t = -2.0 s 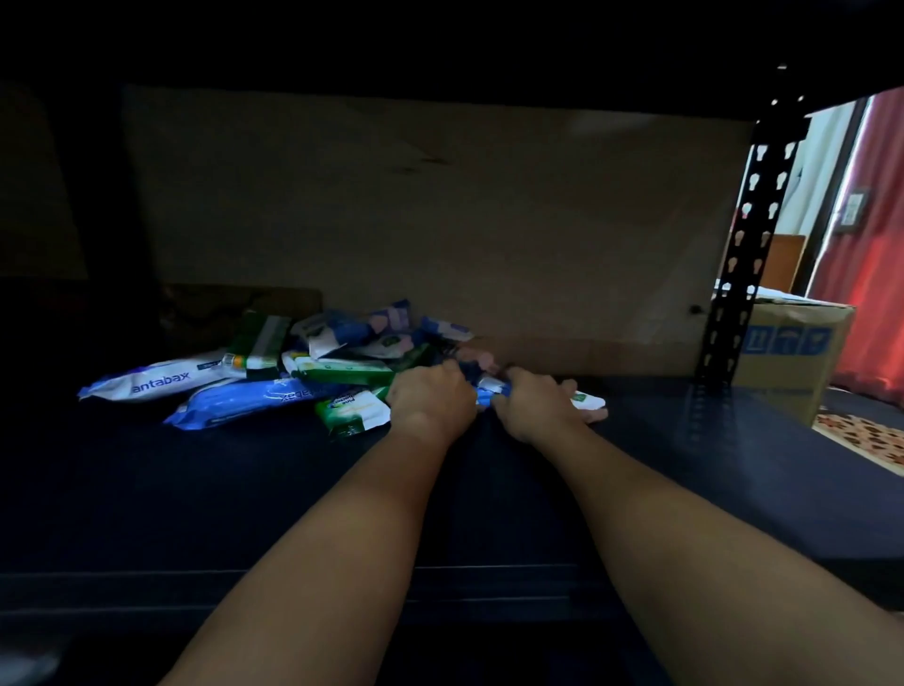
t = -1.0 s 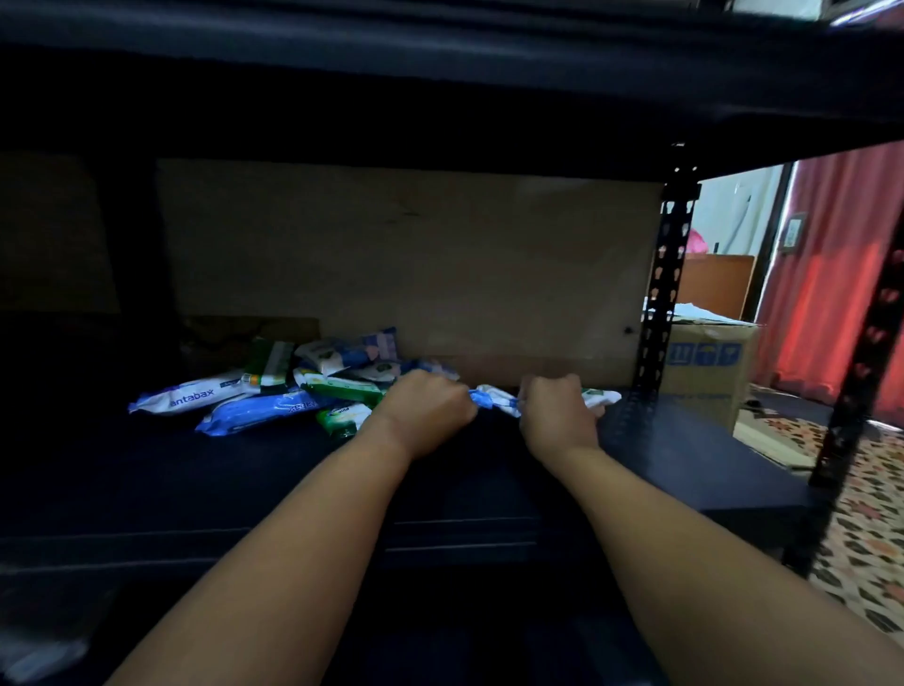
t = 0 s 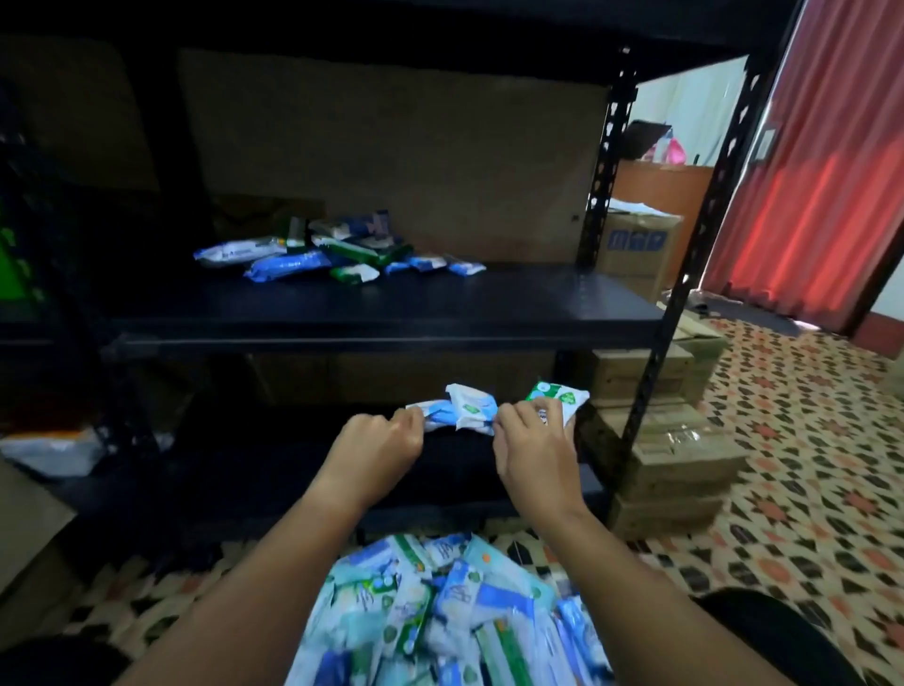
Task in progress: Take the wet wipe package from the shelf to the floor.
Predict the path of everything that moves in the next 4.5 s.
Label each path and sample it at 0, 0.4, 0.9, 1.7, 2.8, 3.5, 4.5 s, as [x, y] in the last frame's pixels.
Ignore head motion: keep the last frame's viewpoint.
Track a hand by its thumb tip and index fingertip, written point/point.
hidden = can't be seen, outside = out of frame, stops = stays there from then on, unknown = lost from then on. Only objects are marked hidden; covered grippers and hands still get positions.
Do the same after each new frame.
bunch of blue and white wipe packs: [455, 410] [435, 546] [391, 562] hidden hidden hidden hidden
small green and white wipe pack: [557, 402] [542, 534] hidden hidden hidden hidden hidden
bunch of blue and white wipe packs: [340, 231] [340, 231] [340, 231] [340, 231] [348, 237] [358, 240] [366, 248]
pair of small blue wipe packs: [465, 267] [465, 267] [465, 267] [465, 267] [468, 266] [464, 263] [433, 266]
left hand: [378, 449]/[393, 429] [355, 605]/[377, 569] [381, 588]/[376, 579] [397, 312]/[390, 310] [390, 243]/[371, 237] [364, 266]/[369, 235] [368, 274]/[366, 248]
right hand: [504, 432]/[508, 432] [507, 593]/[499, 573] [475, 556]/[484, 538] [447, 316]/[456, 312] [406, 268]/[439, 260] [447, 265]/[452, 265] [406, 273]/[404, 263]

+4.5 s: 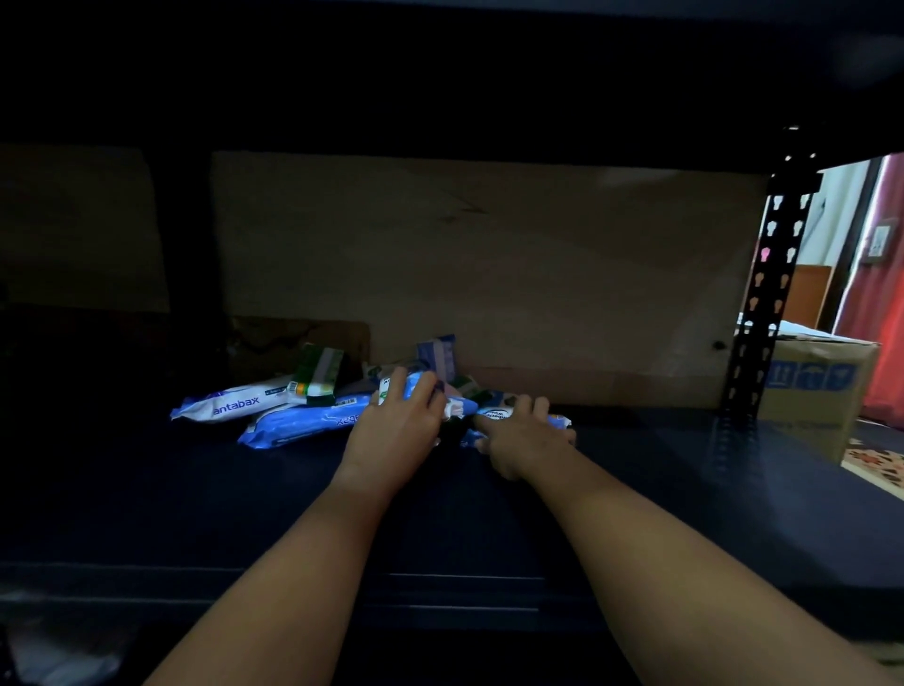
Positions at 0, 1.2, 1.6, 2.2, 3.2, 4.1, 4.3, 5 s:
bunch of blue and white wipe packs: [421, 396] [446, 462] outside outside hidden hidden hidden hidden
pair of small blue wipe packs: [516, 421] [606, 429] outside outside hidden hidden hidden hidden
bunch of white and blue wipe packs: hidden hidden [402, 397] [402, 397] [402, 397] [402, 397] [423, 393] [442, 409]
left hand: [421, 441]/[421, 401] [426, 496]/[459, 455] outside outside outside [448, 444]/[419, 369] [449, 437]/[423, 371] [449, 427]/[457, 388]
right hand: [478, 439]/[474, 420] [599, 537]/[568, 458] outside outside outside [463, 439]/[473, 386] [455, 434]/[472, 395] [467, 418]/[478, 399]

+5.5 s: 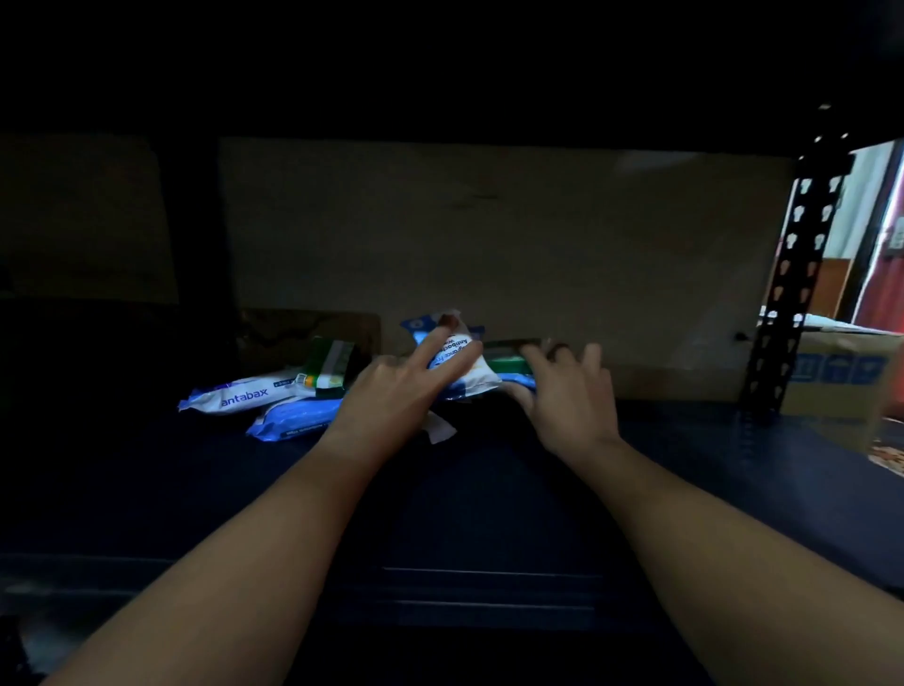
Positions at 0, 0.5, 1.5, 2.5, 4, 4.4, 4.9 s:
bunch of white and blue wipe packs: [455, 361] [457, 414] outside outside hidden hidden hidden
pair of green and blue wipe packs: [514, 368] [567, 417] outside outside hidden hidden hidden
large blue Antabax pack with small green pack: [314, 416] [314, 416] [314, 416] [314, 416] [346, 407] stops
pair of blue and green wipe packs: [457, 357] [457, 357] [457, 357] [457, 357] [457, 357] [446, 374] [447, 361]
left hand: [405, 402]/[466, 345] [383, 488]/[492, 401] outside outside [366, 418]/[358, 360] [369, 415]/[378, 348] [345, 414]/[382, 377]
right hand: [504, 379]/[523, 351] [568, 451]/[592, 380] outside outside [376, 424]/[436, 393] [403, 420]/[446, 391] [413, 420]/[454, 386]

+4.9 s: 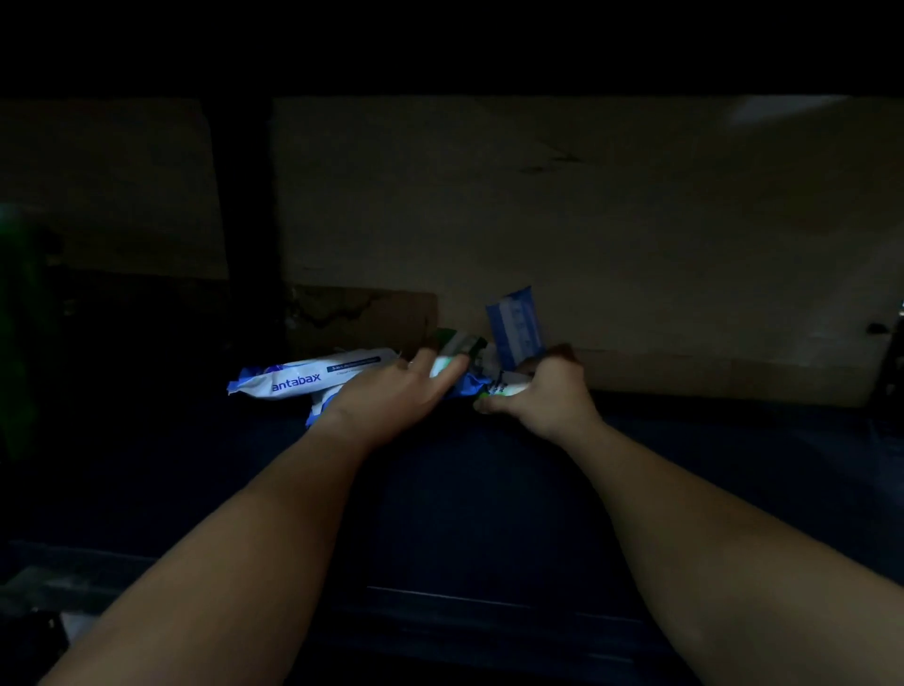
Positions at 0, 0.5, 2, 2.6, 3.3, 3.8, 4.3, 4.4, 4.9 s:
large blue Antabax pack with small green pack: [403, 390] [421, 367] outside outside outside stops
pair of blue and green wipe packs: [516, 347] [578, 319] outside outside hidden hidden hidden hidden hidden
large white and blue Antabax pack: [311, 375] [311, 375] [311, 375] [311, 375] [311, 375] [311, 375] [328, 382] stops
left hand: [401, 402]/[442, 361] [405, 402]/[463, 323] outside outside outside [345, 415]/[329, 372] [385, 397]/[334, 364] [383, 398]/[335, 362] [378, 398]/[323, 367]
right hand: [478, 412]/[524, 374] [537, 388]/[595, 371] outside outside outside [444, 418]/[470, 384] [468, 392]/[463, 343] [475, 391]/[463, 337] [498, 378]/[469, 323]

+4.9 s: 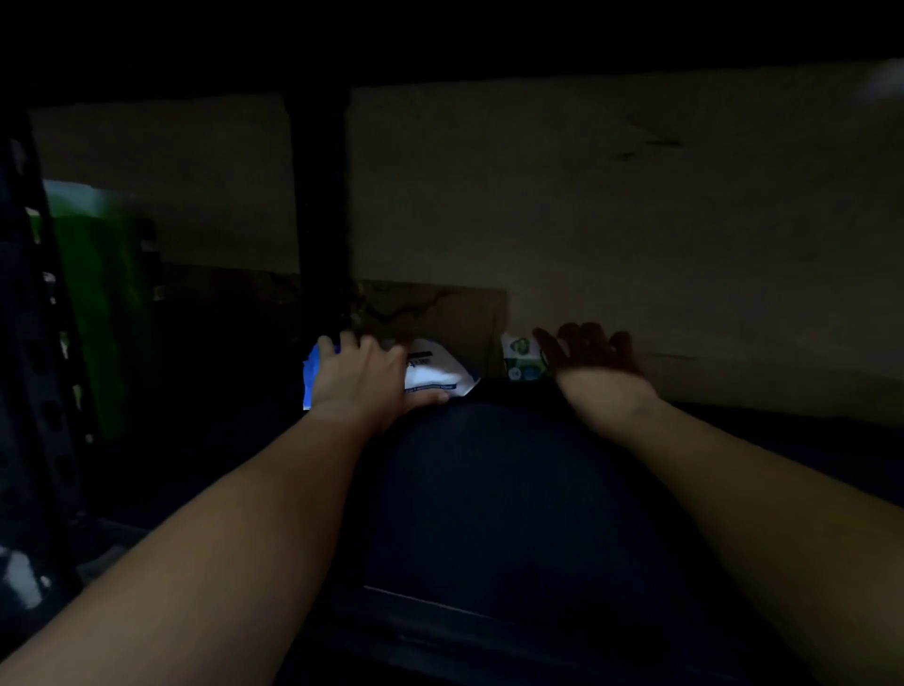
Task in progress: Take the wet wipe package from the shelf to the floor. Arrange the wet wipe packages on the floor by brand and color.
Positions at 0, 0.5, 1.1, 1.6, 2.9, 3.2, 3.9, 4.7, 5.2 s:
large white and blue Antabax pack: [395, 373] [422, 410] outside outside outside outside outside outside outside
small green and white wipe pack: [534, 358] [618, 387] outside outside outside outside outside outside outside
left hand: [447, 398]/[390, 363] [497, 469]/[434, 368] outside unknown
right hand: [574, 383]/[544, 323] [665, 451]/[653, 357] outside unknown

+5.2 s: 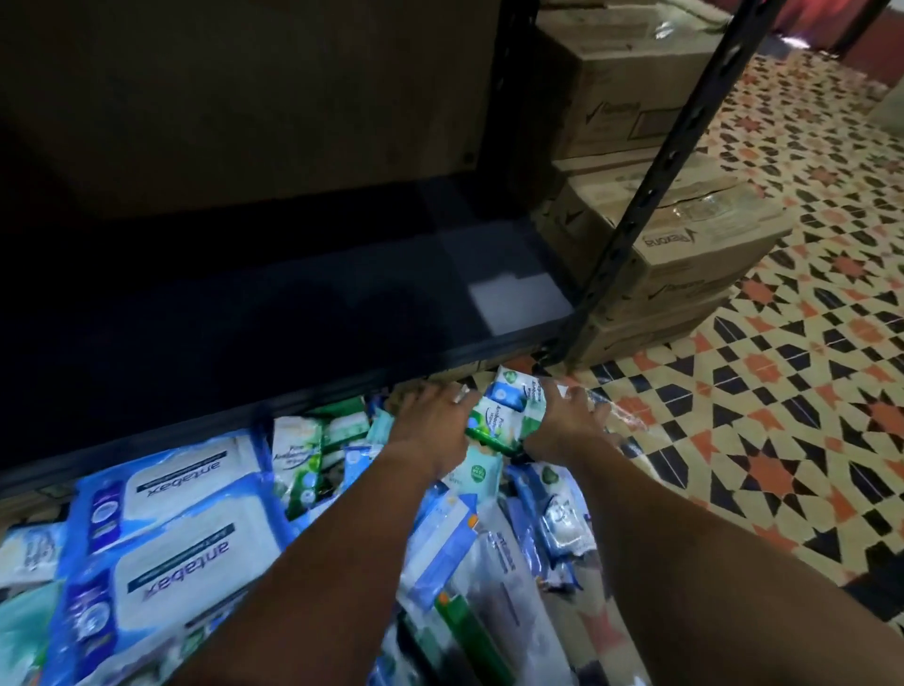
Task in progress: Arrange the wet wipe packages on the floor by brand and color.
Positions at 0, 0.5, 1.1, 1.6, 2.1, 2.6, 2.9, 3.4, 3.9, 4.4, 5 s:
small green and white wipe pack: [534, 407] [546, 417] [549, 397] [401, 547] outside outside stops
bunch of small Dettol wipe packs: [500, 410] [517, 406] [499, 404] [327, 573] outside hidden hidden hidden hidden hidden hidden
large teal wipe pack: [466, 467] [466, 467] [466, 467] [466, 467] [466, 467] [466, 467] [466, 467] [454, 462] [460, 478] [368, 594] outside
small blue and white wipe pack: [557, 509] [557, 509] [557, 509] [557, 509] [557, 509] [557, 509] [540, 493] [532, 485] [528, 485] [495, 560] outside
left hand: [461, 431]/[477, 385] [493, 437]/[546, 368] [479, 428]/[500, 372] [338, 620]/[319, 516] outside outside/[350, 656] [404, 507]/[424, 471] [452, 488]/[461, 445] [440, 500]/[452, 447] [367, 610]/[357, 539] outside
right hand: [524, 447]/[541, 376] [532, 448]/[581, 411] [530, 423]/[568, 385] [384, 601]/[414, 499] outside/[387, 671] outside/[447, 618] [550, 550]/[563, 497] [502, 510]/[547, 462] [526, 522]/[541, 461] [491, 632]/[502, 539] outside

